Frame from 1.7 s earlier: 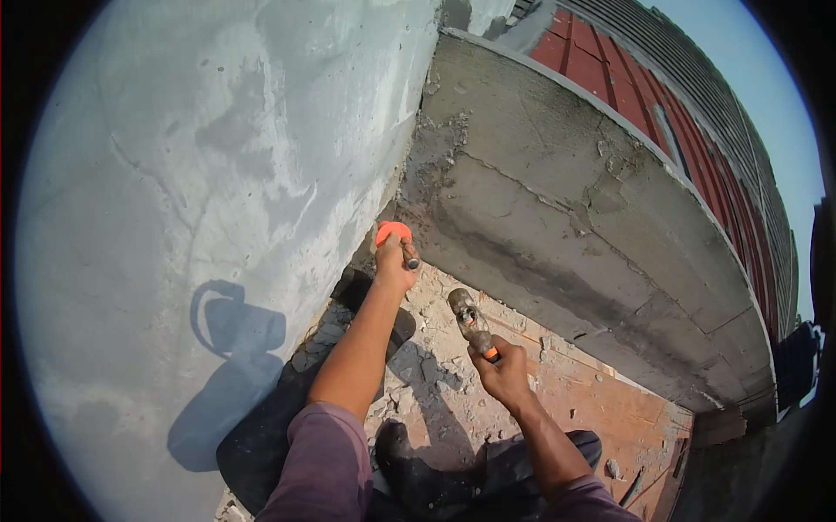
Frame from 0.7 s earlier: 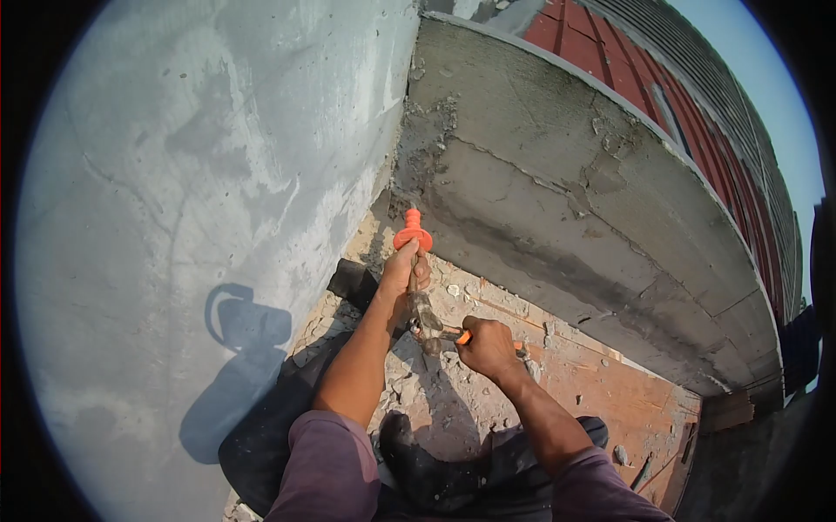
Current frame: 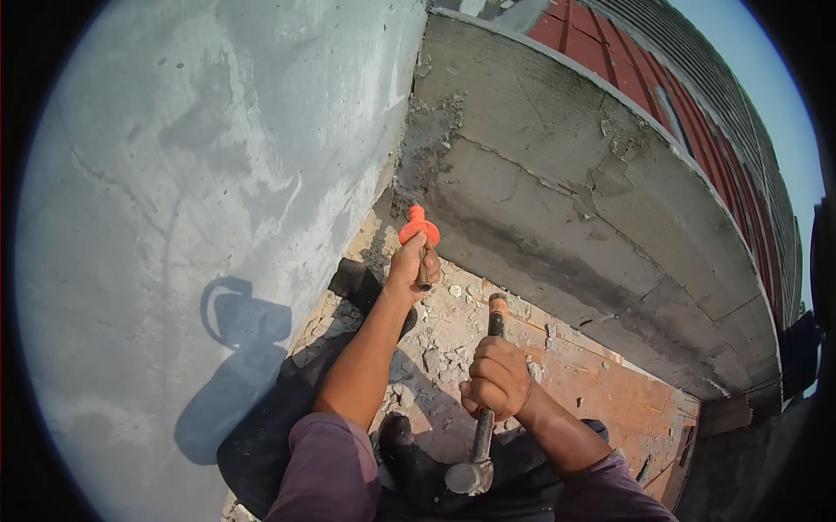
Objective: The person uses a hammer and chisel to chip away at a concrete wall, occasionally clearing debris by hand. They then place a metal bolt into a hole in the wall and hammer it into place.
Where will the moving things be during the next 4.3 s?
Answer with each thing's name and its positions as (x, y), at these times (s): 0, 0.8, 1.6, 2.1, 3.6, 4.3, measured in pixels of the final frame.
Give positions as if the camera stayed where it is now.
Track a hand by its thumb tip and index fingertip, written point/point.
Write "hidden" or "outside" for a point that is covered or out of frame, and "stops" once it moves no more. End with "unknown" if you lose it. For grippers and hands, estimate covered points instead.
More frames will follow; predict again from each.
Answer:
steel chisel with orange hand guard: (419, 238) (418, 237) (411, 237) (408, 234) (417, 220) (388, 225)
ball-peen hammer with orange and black handle: (485, 420) (465, 409) (460, 394) (454, 326) (509, 376) (473, 342)
left hand: (421, 233)/(427, 245) (421, 233)/(429, 246) (413, 232)/(420, 247) (412, 225)/(418, 240) (422, 213)/(427, 226) (396, 221)/(399, 227)
right hand: (466, 374)/(478, 371) (462, 399)/(481, 400) (452, 382)/(474, 386) (456, 339)/(467, 335) (468, 332)/(478, 336) (454, 346)/(460, 356)

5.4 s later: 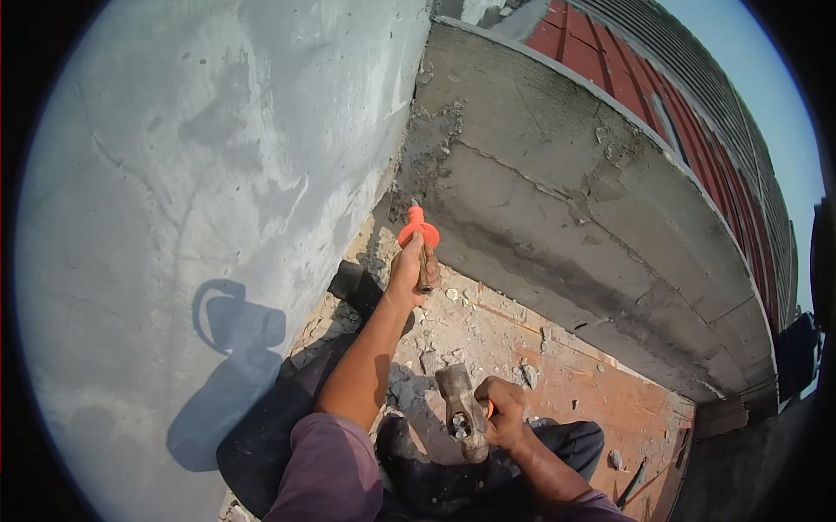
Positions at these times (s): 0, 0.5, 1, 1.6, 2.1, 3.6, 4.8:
steel chisel with orange hand guard: (419, 240) (413, 239) (412, 238) (413, 232) (415, 231) (443, 254) (419, 205)
ball-peen hammer with orange and black handle: (478, 410) (468, 425) (458, 343) (463, 372) (490, 408) (496, 399) (512, 304)
left hand: (419, 233)/(429, 251) (420, 235)/(423, 250) (419, 236)/(420, 250) (420, 227)/(421, 241) (422, 224)/(423, 238) (455, 255)/(456, 267) (419, 195)/(435, 204)
right hand: (471, 403)/(479, 401) (448, 377)/(459, 376) (456, 347)/(464, 341) (458, 361)/(469, 357) (460, 352)/(471, 356) (476, 402)/(485, 415) (485, 303)/(491, 322)

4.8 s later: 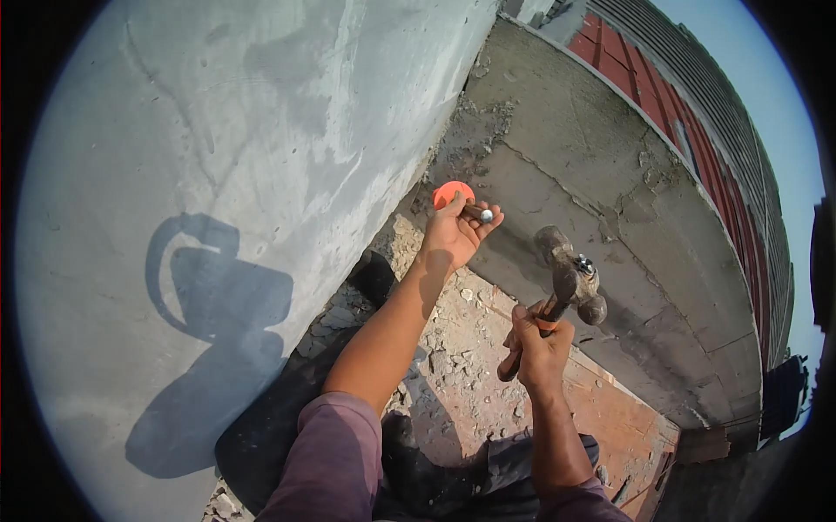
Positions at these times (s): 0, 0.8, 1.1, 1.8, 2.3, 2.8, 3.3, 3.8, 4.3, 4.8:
steel chisel with orange hand guard: (457, 201) (459, 239) (465, 216) (463, 201) stops
ball-peen hammer with orange and black handle: (549, 315) (519, 385) (604, 366) (626, 349) (646, 355) (685, 356) (700, 356) (693, 348) (695, 344) (514, 386)
left hand: (458, 191)/(474, 202) (471, 241)/(475, 245) (469, 212)/(483, 220) (466, 190)/(484, 202) (465, 191)/(483, 205) (466, 192)/(483, 204) (464, 192)/(482, 204) (463, 192)/(482, 204) (462, 193)/(481, 207) (456, 196)/(470, 200)
right hand: (522, 310)/(525, 330) (500, 384)/(504, 399) (581, 355)/(574, 365) (583, 294)/(578, 309) (617, 294)/(607, 309) (626, 283)/(617, 302) (675, 294)/(658, 319) (670, 299)/(653, 318) (668, 298)/(657, 324) (495, 388)/(499, 400)

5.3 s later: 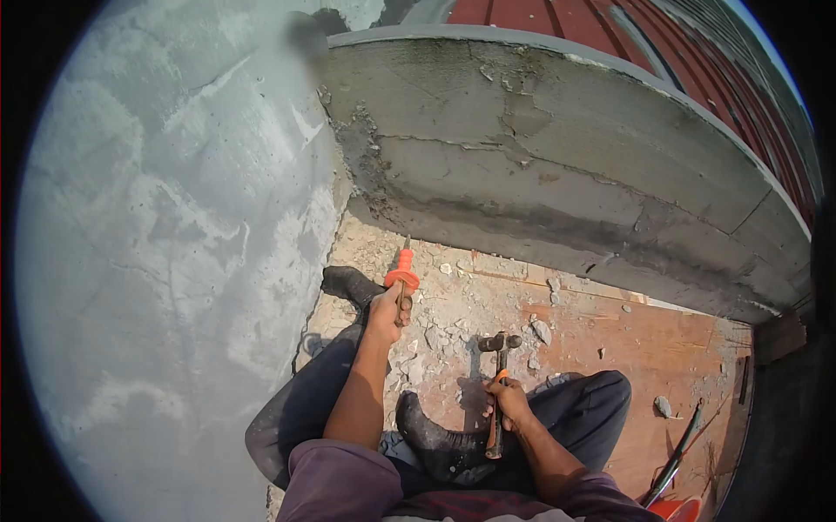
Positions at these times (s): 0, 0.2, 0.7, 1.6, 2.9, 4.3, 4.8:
steel chisel with orange hand guard: (402, 282) (389, 282) (383, 294) (382, 292) (378, 294) (382, 291) (381, 233)
ball-peen hammer with orange and black handle: (500, 378) (502, 386) (498, 392) (543, 374) (477, 345) (512, 382) (506, 381)
left hand: (399, 283)/(408, 293) (397, 284)/(399, 295) (391, 302)/(394, 307) (389, 299)/(393, 303) (389, 297)/(394, 303) (381, 289)/(394, 302) (379, 232)/(393, 240)
right hand: (486, 382)/(489, 389) (490, 384)/(488, 389) (487, 385)/(489, 395) (560, 370)/(544, 366) (436, 306)/(454, 285) (502, 380)/(507, 372) (496, 376)/(499, 376)

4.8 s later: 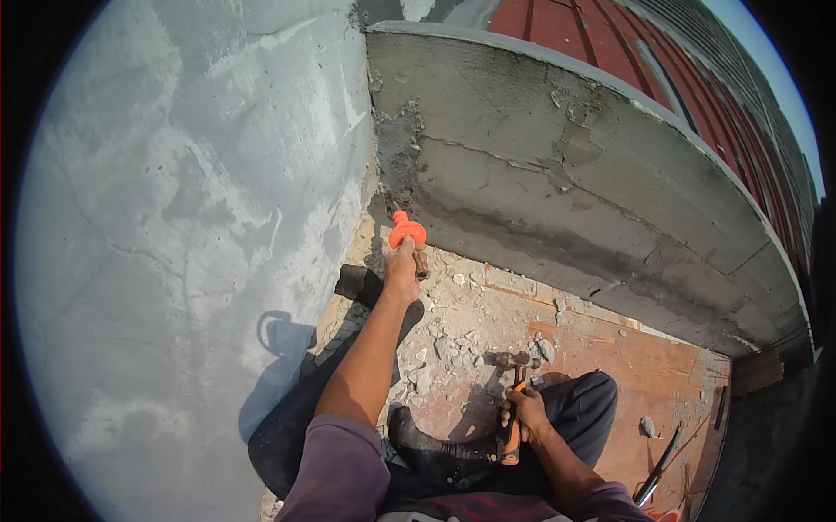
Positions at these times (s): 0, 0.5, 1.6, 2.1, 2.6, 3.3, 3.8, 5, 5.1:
steel chisel with orange hand guard: (408, 238) (411, 222) (403, 192) (408, 191) (420, 237) (409, 244) (405, 243) (411, 259) (409, 256)
ball-peen hammer with orange and black handle: (517, 395) (513, 338) (491, 243) (493, 258) (619, 345) (541, 370) (518, 365) (519, 338) (511, 347)
left hand: (406, 236)/(420, 246) (408, 216)/(423, 222) (397, 187)/(414, 185) (404, 187)/(422, 183) (419, 230)/(432, 239) (402, 247)/(424, 248) (397, 244)/(420, 244) (407, 255)/(421, 260) (406, 254)/(420, 258)
right hand: (508, 391)/(510, 391) (497, 344)/(506, 354) (470, 245)/(480, 256) (467, 257)/(475, 267) (606, 311)/(591, 321) (518, 374)/(527, 371) (493, 373)/(512, 373) (489, 342)/(494, 339) (488, 359)/(493, 350)

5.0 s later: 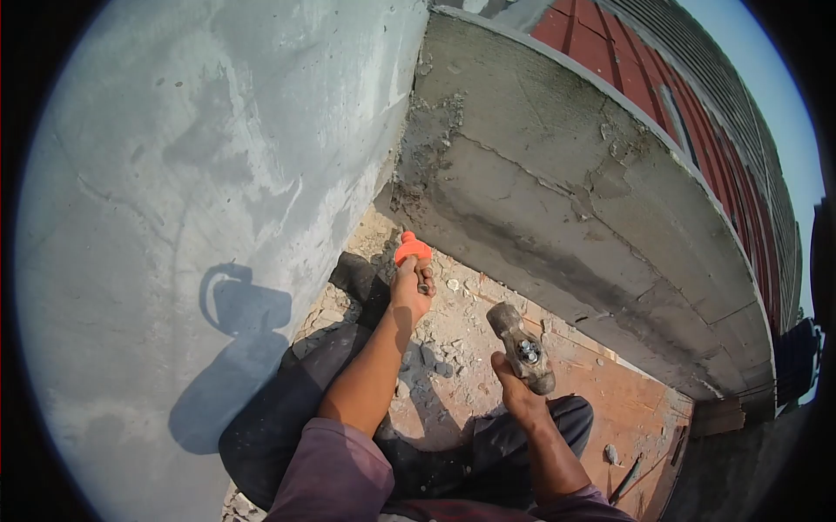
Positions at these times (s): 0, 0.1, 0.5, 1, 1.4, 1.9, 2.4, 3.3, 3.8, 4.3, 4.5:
steel chisel with orange hand guard: (414, 257) (412, 254) (410, 246) (413, 240) (418, 243) (422, 240) (416, 242) (416, 259) (423, 236) stops
ball-peen hammer with orange and black handle: (525, 359) (513, 366) (494, 385) (471, 370) (475, 344) (476, 311) (468, 321) (469, 368) (502, 358) (518, 330) (508, 339)
left hand: (410, 252)/(424, 260) (410, 251)/(424, 258) (406, 244)/(418, 251) (412, 236)/(422, 242) (417, 238)/(427, 245) (422, 233)/(432, 241) (416, 233)/(426, 242) (419, 257)/(426, 264) (425, 233)/(432, 240) stops
right hand: (495, 359)/(499, 356) (489, 375)/(494, 366) (481, 382)/(493, 384) (458, 357)/(473, 356) (465, 324)/(478, 329) (470, 320)/(475, 319) (458, 326)/(461, 327) (462, 373)/(471, 376) (480, 360)/(490, 363) (493, 327)/(495, 338) (483, 313)/(484, 321)

